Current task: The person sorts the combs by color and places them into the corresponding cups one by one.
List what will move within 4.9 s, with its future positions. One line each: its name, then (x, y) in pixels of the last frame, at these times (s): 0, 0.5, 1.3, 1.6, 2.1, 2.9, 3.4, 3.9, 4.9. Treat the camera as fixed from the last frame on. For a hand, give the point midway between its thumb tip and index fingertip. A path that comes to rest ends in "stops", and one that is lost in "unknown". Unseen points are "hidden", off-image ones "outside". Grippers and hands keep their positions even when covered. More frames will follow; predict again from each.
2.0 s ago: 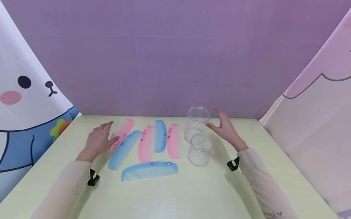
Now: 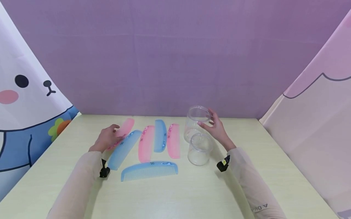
pink comb: (122, 133) (121, 133) (119, 133) (118, 130) (121, 123) (133, 116) (147, 114) (157, 109) (175, 94)
left hand: (119, 132) (117, 132) (114, 129) (113, 126) (116, 121) (128, 115) (143, 112) (153, 108) (171, 93)

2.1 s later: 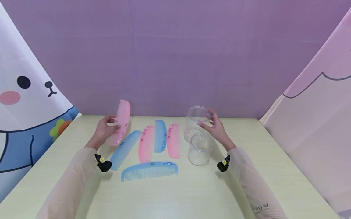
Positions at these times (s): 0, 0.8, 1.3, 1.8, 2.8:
pink comb: (121, 123) (133, 116) (147, 114) (157, 110) (175, 94)
left hand: (116, 121) (129, 115) (142, 112) (152, 108) (171, 93)

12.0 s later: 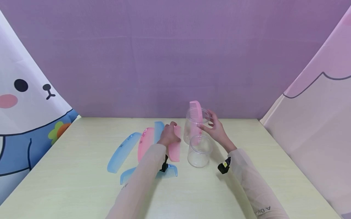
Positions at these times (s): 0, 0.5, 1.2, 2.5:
pink comb: (175, 145) (174, 144) (174, 136) (172, 106)
left hand: (177, 132) (174, 129) (171, 122) (167, 94)

